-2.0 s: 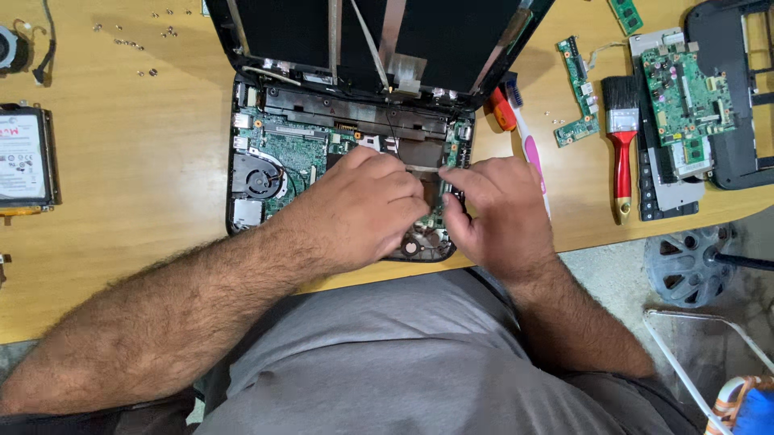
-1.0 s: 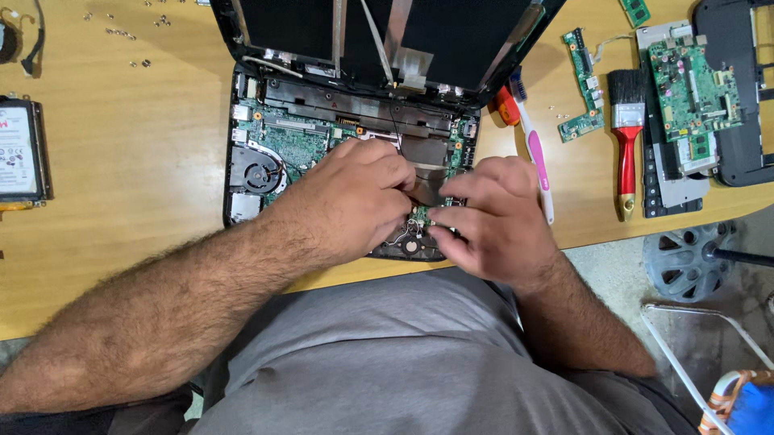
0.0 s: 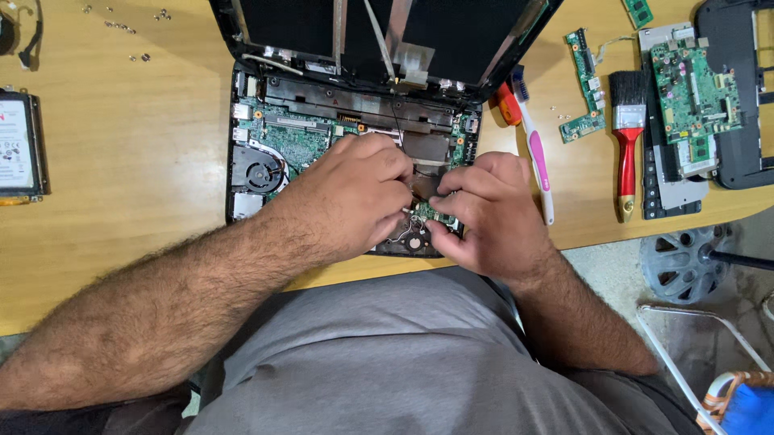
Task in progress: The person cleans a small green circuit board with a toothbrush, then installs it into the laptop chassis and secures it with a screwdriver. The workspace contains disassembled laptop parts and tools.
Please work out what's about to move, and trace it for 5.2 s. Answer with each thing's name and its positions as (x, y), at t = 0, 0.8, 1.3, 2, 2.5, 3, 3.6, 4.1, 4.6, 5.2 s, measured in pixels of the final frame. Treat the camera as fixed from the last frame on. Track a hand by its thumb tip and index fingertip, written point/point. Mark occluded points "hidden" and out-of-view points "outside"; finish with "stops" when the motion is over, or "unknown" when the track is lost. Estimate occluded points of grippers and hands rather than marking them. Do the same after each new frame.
open black laptop: (358, 116) (358, 116) (358, 116) (358, 116) (357, 87) (320, 51) (315, 54) (319, 47) stops
small green port circuit board: (461, 158) (460, 151) (459, 150) (434, 114) stops
red and orange screwdriver: (508, 103) (508, 103) (508, 103) (508, 103) (508, 103) (508, 103) (508, 103) (504, 83) (499, 72) (532, 19)
left hand: (398, 213)/(399, 206) (399, 201)/(387, 200) (400, 188)/(390, 188) (190, 34)/(202, 30) (197, 42)/(202, 32) (174, 23)/outside (159, 20)/outside outside outside outside
right hand: (426, 221)/(434, 204) (427, 219)/(436, 209) (425, 219)/(435, 210) (443, 263)/(472, 194) (429, 254)/(455, 186) (433, 207)/(444, 137) (557, 158)/(569, 137) (492, 119)/(503, 83) (501, 90)/(506, 69) (466, 106)/(508, 12)

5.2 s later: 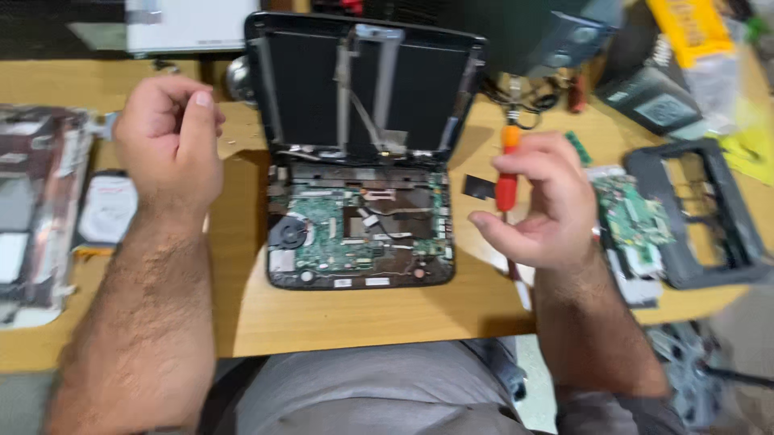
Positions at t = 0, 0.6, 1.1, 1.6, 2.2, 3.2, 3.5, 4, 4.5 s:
red and orange screwdriver: (508, 172) (522, 197) (514, 194) (529, 189) (510, 211) (488, 214) (489, 215) (490, 215) (498, 215)
tiny silver screw: hidden hidden hidden hidden (407, 190) (413, 208) (414, 209) (413, 210) (423, 214)
left hand: (197, 94)/(208, 98) (223, 154)/(225, 149) (255, 159)/(245, 152) (264, 150)/(267, 141) (400, 189)/(401, 186) (411, 207)/(410, 203) (413, 208)/(410, 204) (411, 209)/(409, 203) (426, 221)/(420, 213)
right hand: (473, 210)/(498, 161) (501, 200)/(517, 203) (491, 196)/(503, 199) (498, 199)/(497, 197) (485, 234)/(497, 229) (472, 240)/(479, 234) (472, 240)/(479, 234) (470, 239)/(475, 237) (471, 242)/(487, 230)

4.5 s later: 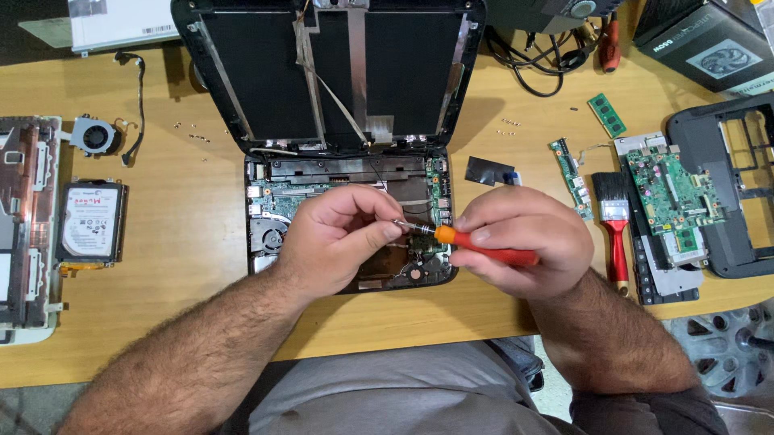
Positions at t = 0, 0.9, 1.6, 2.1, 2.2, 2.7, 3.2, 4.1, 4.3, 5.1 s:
red and orange screwdriver: (469, 242) (496, 158) (451, 147) (449, 146) (446, 147) (438, 146) (444, 139) (447, 140) (435, 148) (441, 139)
tiny silver screw: (397, 222) (441, 164) hidden hidden hidden hidden hidden hidden hidden hidden
left hand: (403, 228)/(396, 219) (425, 302)/(436, 257) (416, 304)/(425, 264) stops
right hand: (453, 254)/(469, 241) (490, 164)/(521, 133) (449, 149)/(457, 124) (440, 149)/(454, 125) (430, 150)/(447, 127) (454, 136)/(449, 136) (438, 146)/(463, 127) (429, 137)/(461, 135) (436, 138)/(448, 139) (429, 132)/(453, 127)

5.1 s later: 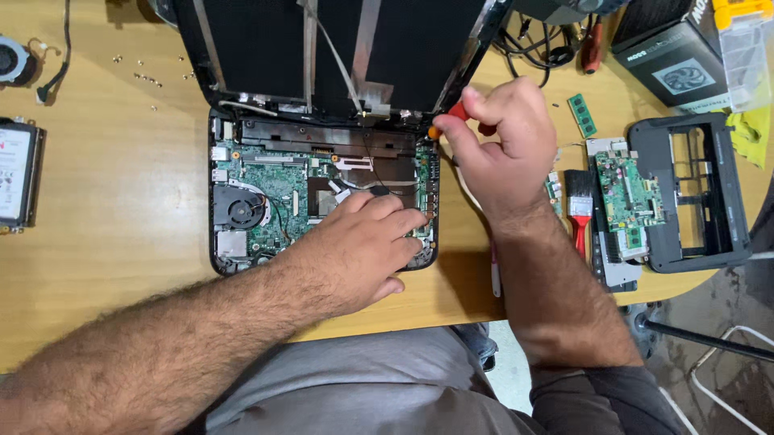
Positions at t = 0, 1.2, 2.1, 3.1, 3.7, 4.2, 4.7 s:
red and orange screwdriver: (451, 118) (449, 117) (459, 121) (457, 122) (460, 125) (473, 138) (476, 150)
left hand: (394, 292)/(411, 249) (402, 292)/(415, 248) (404, 292)/(415, 247) (396, 298)/(413, 251) (397, 301)/(414, 255) (126, 101)/(134, 100) (148, 110)/(151, 114)
right hand: (437, 110)/(467, 107) (442, 114)/(457, 92) (437, 121)/(465, 107) (440, 129)/(477, 109) (441, 131)/(480, 112) (460, 136)/(492, 120) (461, 148)/(497, 134)

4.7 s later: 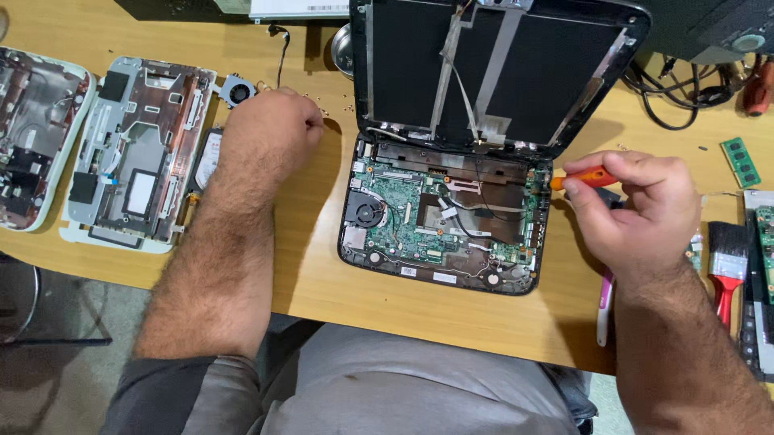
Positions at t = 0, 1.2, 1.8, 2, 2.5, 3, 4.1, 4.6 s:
red and orange screwdriver: (585, 179) (579, 256) (576, 260) (575, 262) (585, 267) (577, 276) (609, 239) (606, 236)
tiny silver screw: hidden (493, 226) (494, 229) (497, 231) (502, 237) (510, 242) (544, 221) (549, 223)
left hand: (315, 129)/(315, 132) (494, 226)/(495, 222) (494, 229)/(494, 223) (492, 234)/(491, 230) (496, 239)/(499, 237) (503, 245)/(500, 240) (476, 278)/(483, 270) (479, 275)/(496, 262)
right hand: (569, 176)/(610, 164) (581, 291)/(619, 291) (578, 294)/(616, 293) (581, 291)/(629, 291) (577, 288)/(645, 295) (569, 284)/(577, 270) (616, 247)/(670, 243) (607, 245)/(650, 230)

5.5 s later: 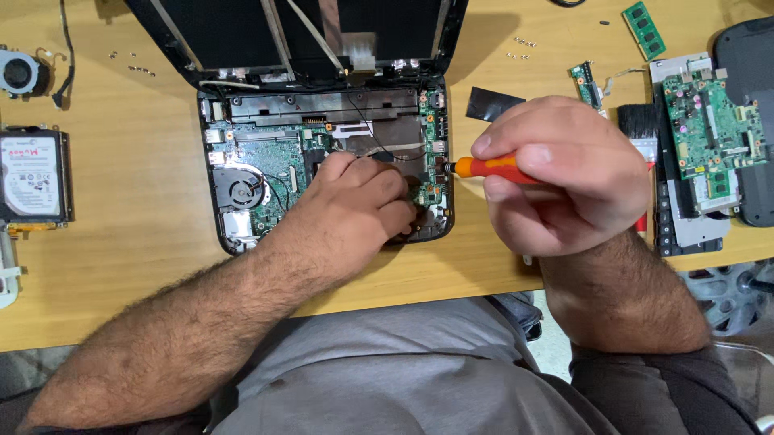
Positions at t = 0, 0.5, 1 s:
red and orange screwdriver: (490, 168) (491, 160) (465, 156)
left hand: (392, 220)/(404, 215) (406, 232)/(391, 213) (378, 228)/(377, 210)
right hand: (493, 171)/(523, 155) (491, 161)/(515, 139) (465, 167)/(522, 180)

